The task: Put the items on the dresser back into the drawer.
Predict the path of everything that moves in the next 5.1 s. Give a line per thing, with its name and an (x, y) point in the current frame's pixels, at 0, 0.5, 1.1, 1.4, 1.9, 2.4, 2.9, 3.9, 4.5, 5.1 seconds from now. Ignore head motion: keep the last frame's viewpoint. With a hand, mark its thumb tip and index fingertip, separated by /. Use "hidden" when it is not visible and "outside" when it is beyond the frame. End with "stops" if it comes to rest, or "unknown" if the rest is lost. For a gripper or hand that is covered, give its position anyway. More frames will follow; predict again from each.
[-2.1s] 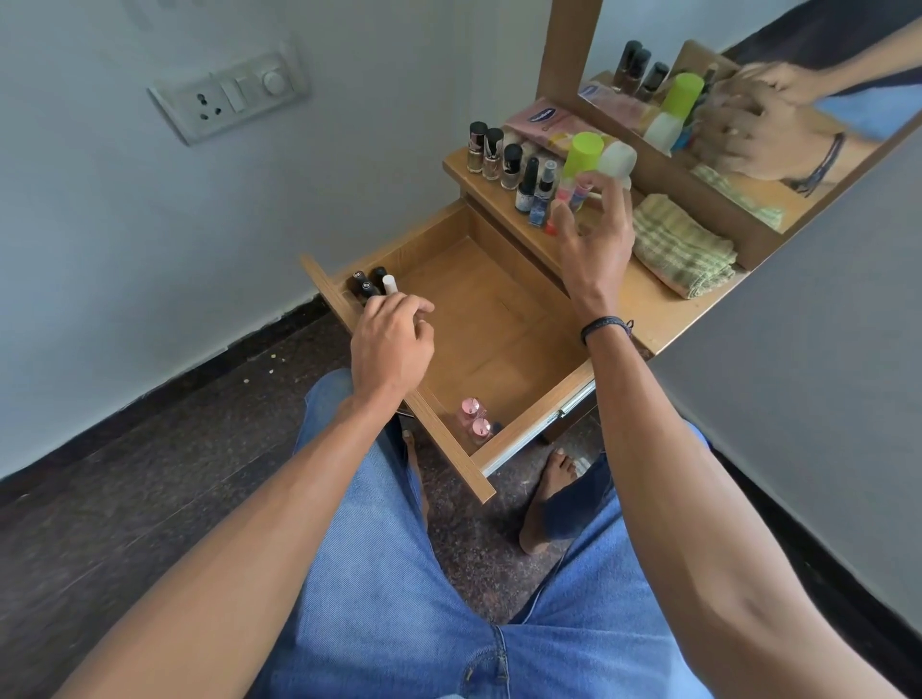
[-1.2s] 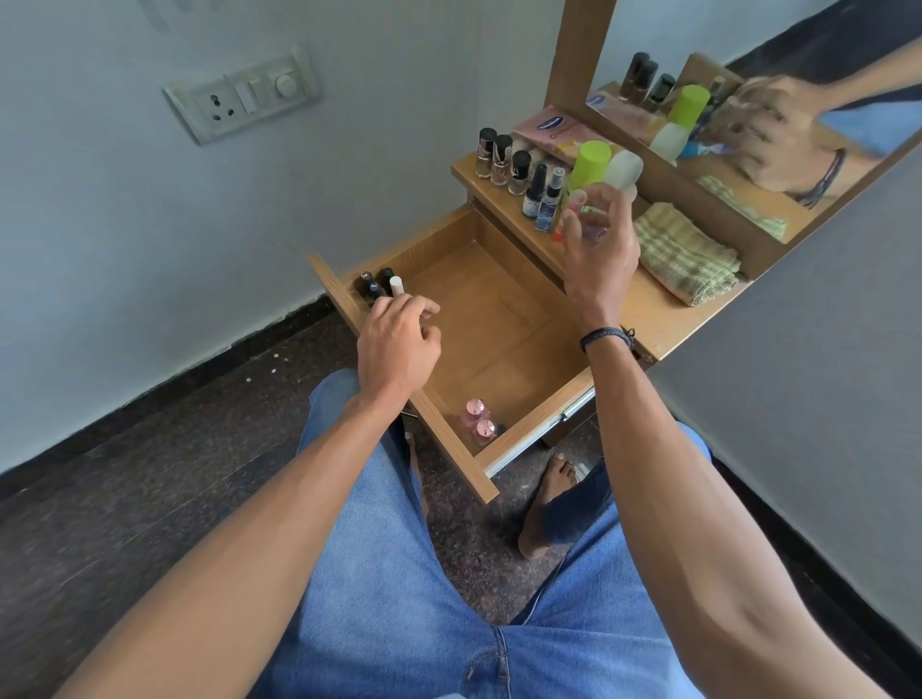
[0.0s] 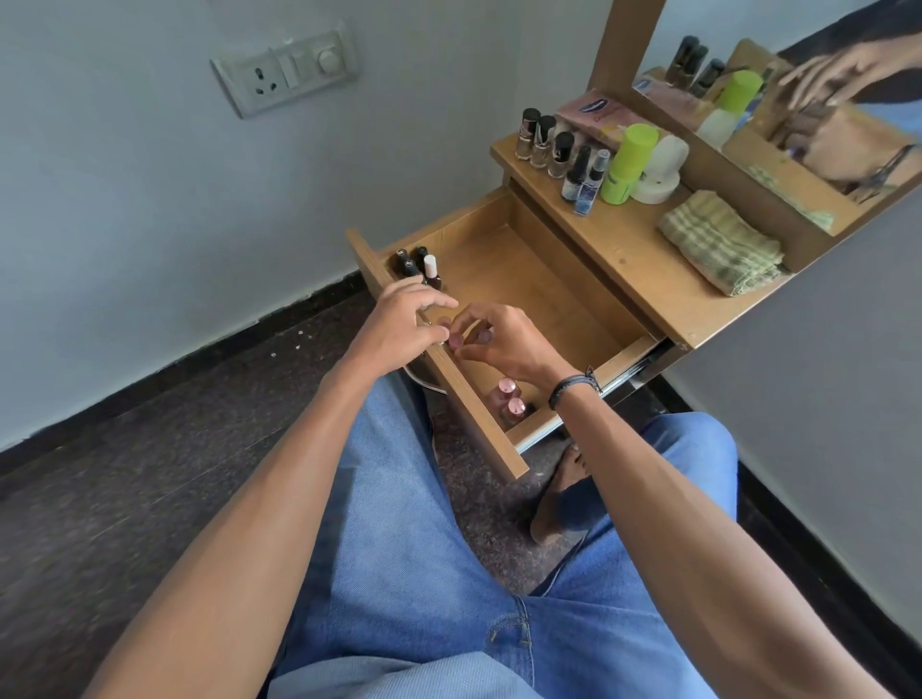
blue lip balm tube with purple cap: (484, 337) (483, 344) (482, 352) (477, 360) (467, 359) (466, 357) (463, 356) (463, 356) hidden hidden
slim blue spray bottle: (591, 186) (591, 186) (591, 186) (591, 186) (591, 186) (591, 186) (591, 186) (607, 200) (522, 380) (530, 391)
left hand: (443, 331)/(456, 301) (449, 332)/(456, 307) (444, 316)/(451, 312) (440, 314)/(451, 319) (442, 320)/(452, 315) (441, 321)/(451, 305) (445, 315)/(451, 312) (443, 314)/(455, 312) (481, 352)/(513, 343) (491, 367)/(518, 366)
right hand: (457, 357)/(455, 341) (477, 354)/(478, 323) (498, 369)/(479, 340) (496, 371)/(482, 358) (477, 369)/(475, 359) (485, 367)/(477, 355) (602, 222)/(608, 208) (586, 219)/(600, 216) (534, 390)/(523, 381) (553, 387)/(524, 393)

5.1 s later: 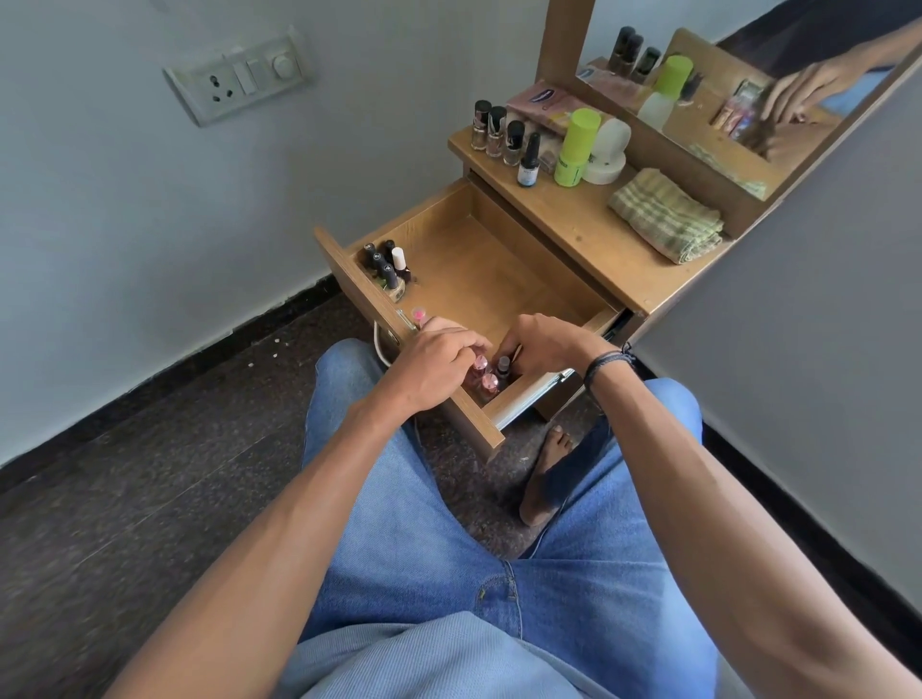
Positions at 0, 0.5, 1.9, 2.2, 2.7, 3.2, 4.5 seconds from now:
left hand: (463, 347)/(489, 345) (457, 351)/(487, 355) (468, 372)/(485, 346) (472, 375)/(486, 350) (467, 374)/(482, 352) stops
right hand: (524, 363)/(498, 372) (516, 370)/(496, 372) (508, 380)/(501, 372) (500, 376)/(500, 374) (515, 370)/(508, 366) (512, 372)/(497, 368) (536, 344)/(509, 348)

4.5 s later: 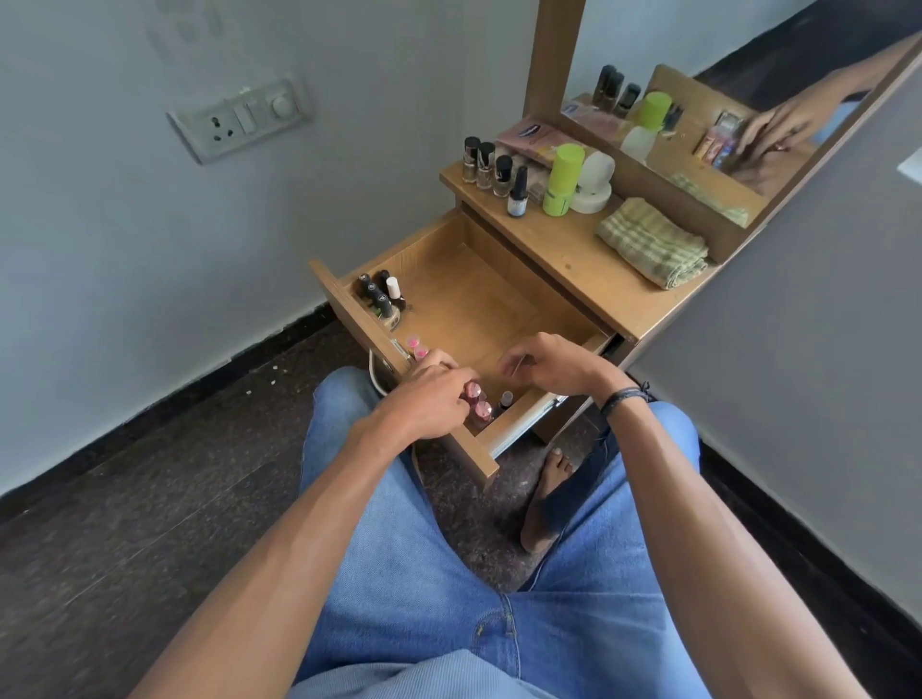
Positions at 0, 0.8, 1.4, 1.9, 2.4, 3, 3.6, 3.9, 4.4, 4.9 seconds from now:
lime green bottle: (562, 180) (562, 180) (567, 174) (566, 174) (574, 187) (488, 267) (497, 275) (501, 271) stops
left hand: (456, 402)/(476, 374) (412, 287)/(440, 255) (513, 197)/(518, 153) (552, 189)/(570, 149) (545, 204)/(568, 153) (454, 285)/(477, 251) (473, 296)/(488, 266) (478, 301)/(488, 266) (469, 257)/(481, 220) (460, 255)/(476, 211)
right hand: (529, 370)/(504, 374) (593, 209)/(604, 206) (553, 197)/(595, 155) (561, 196)/(585, 174) (559, 196)/(587, 192) (478, 281)/(501, 267) (494, 288)/(505, 281) (501, 289)/(503, 295) (529, 232)/(532, 236) (509, 202)/(528, 199)

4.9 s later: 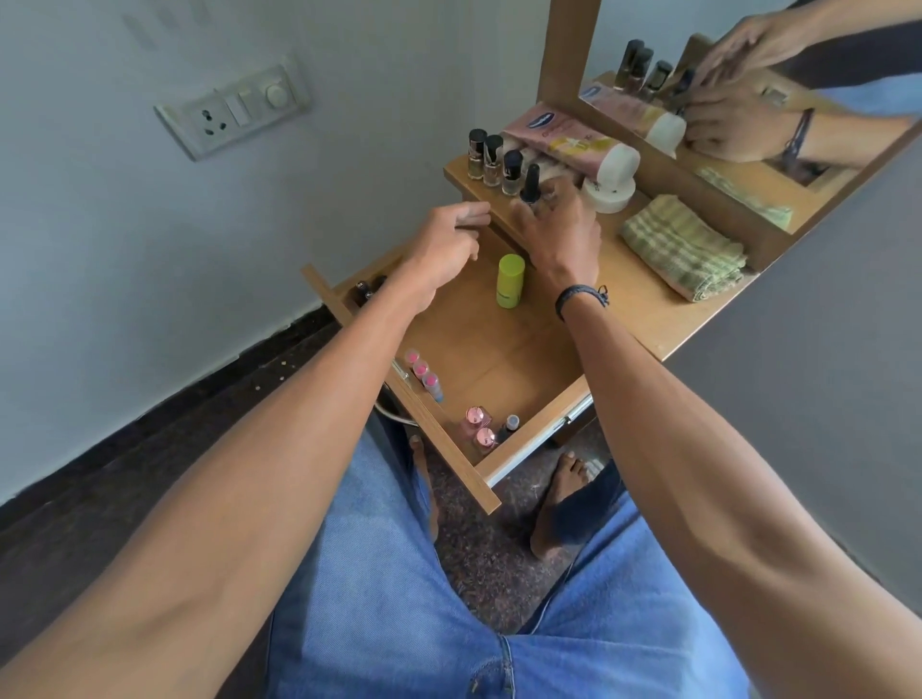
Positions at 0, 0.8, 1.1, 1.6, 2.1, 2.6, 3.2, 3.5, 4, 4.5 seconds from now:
small black bottle with white label: (530, 189) (474, 274) (473, 269) (490, 279) stops
left hand: (464, 262)/(482, 213) (473, 279)/(474, 265) (475, 268)/(475, 256) (489, 278)/(490, 268) (451, 263)/(467, 233) (487, 181)/(479, 130) (504, 181)/(498, 150) (501, 178)/(495, 158) (492, 179)/(488, 160) (493, 181)/(487, 162)
right hand: (518, 202)/(540, 198) (468, 291)/(476, 273) (510, 289)/(507, 278) (542, 268)/(537, 261) (534, 221)/(541, 200) (503, 180)/(520, 168) (511, 180)/(521, 177) (512, 179)/(522, 174) (515, 180)/(524, 179) (512, 182)/(525, 181)

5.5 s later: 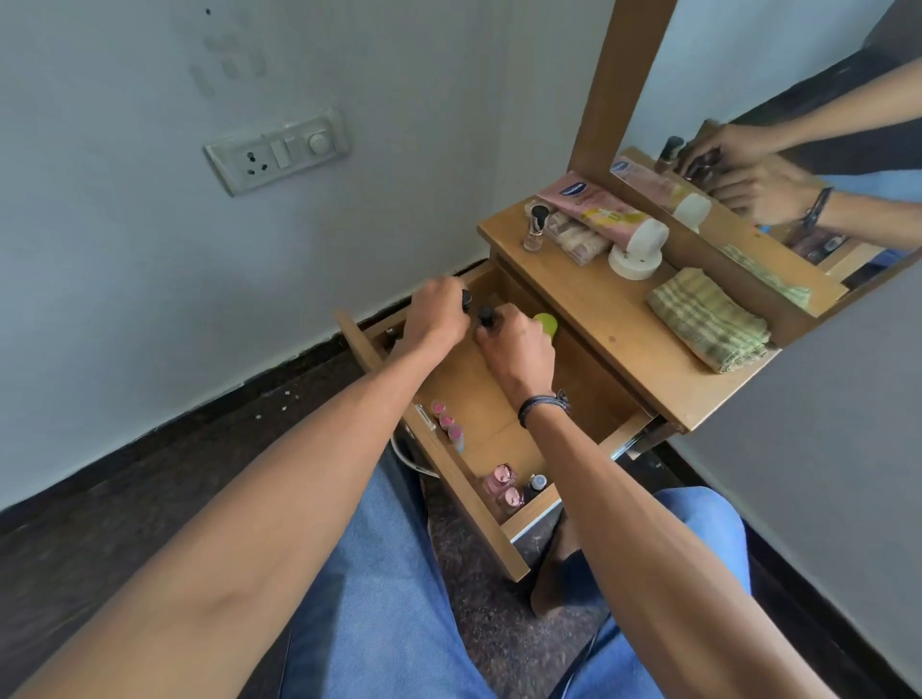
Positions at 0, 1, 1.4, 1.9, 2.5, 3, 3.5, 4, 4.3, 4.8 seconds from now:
glass nail polish bottle with black cap: (464, 301) (477, 318) (482, 315) (495, 294) (499, 290) stops
glass nail polish bottle with black cap: (487, 319) (487, 330) (491, 320) hidden hidden hidden (486, 299) stops
left hand: (454, 309)/(456, 302) (481, 331)/(484, 305) (489, 323)/(487, 300) (492, 301)/(487, 287) (492, 299)/(485, 293) (476, 324)/(469, 301) (485, 311)/(479, 287) (488, 311)/(481, 286) (487, 304)/(481, 285) (482, 298)/(476, 281)
right hand: (483, 324)/(493, 324) (498, 348)/(497, 351) (493, 351)/(488, 347) (490, 357)/(486, 344) (491, 358)/(484, 342) (491, 359)/(481, 338) (491, 357)/(484, 337) (491, 361)/(483, 339) (490, 359)/(488, 333) (504, 339)/(498, 332)

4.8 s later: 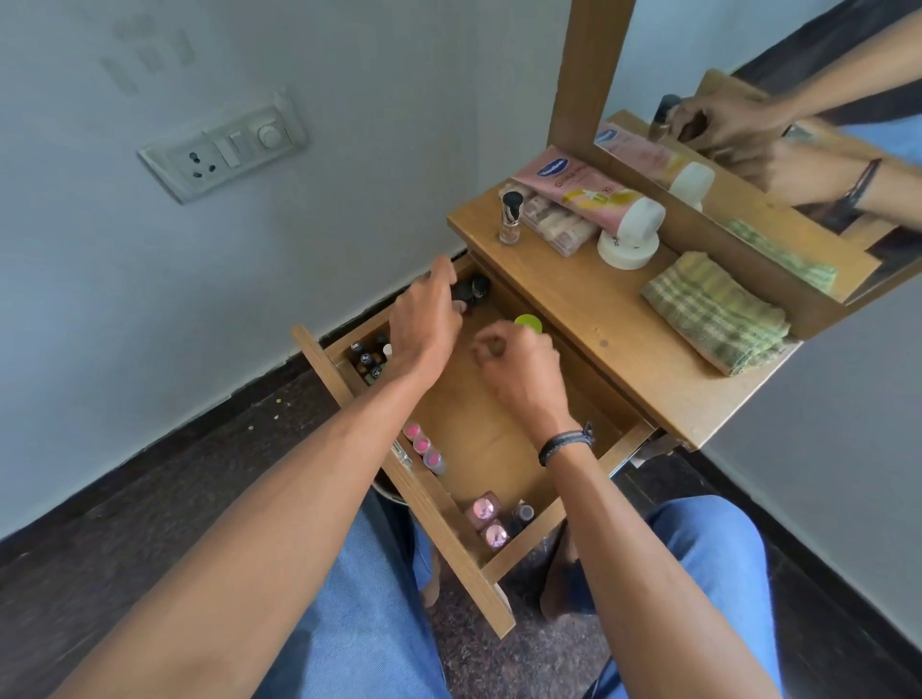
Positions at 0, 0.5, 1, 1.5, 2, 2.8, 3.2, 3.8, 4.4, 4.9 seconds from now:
slim blue spray bottle: (521, 517) (521, 517) (521, 517) (521, 517) (521, 517) (521, 517) (521, 517) (521, 517) (521, 517) (514, 497)
lime green bottle: (529, 324) (529, 324) (529, 324) (529, 324) (529, 324) (528, 324) hidden hidden (549, 382) (549, 382)
small black bottle with white label: (503, 333) (503, 333) (503, 333) hidden hidden hidden hidden (514, 379) (520, 370) (525, 362)
glass nail polish bottle with black cap: (510, 218) (512, 213) (515, 218) (474, 299) (463, 307) (464, 337) (462, 328) (468, 330) (475, 333) (479, 329)
left hand: (457, 300)/(449, 281) (448, 306)/(436, 269) (467, 310)/(446, 263) (464, 296)/(454, 269) (435, 291)/(457, 286) (467, 342)/(467, 320) (465, 333)/(464, 308) (473, 333)/(469, 311) (430, 316)/(446, 294) (438, 325)/(453, 288)
right hand: (483, 348)/(476, 339) (502, 226)/(542, 213) (508, 226)/(527, 221) (468, 310)/(485, 297) (467, 331)/(479, 312) (493, 336)/(490, 342) (502, 342)/(498, 338) (527, 368)/(517, 379) (461, 360)/(472, 371) (470, 335)/(471, 361)

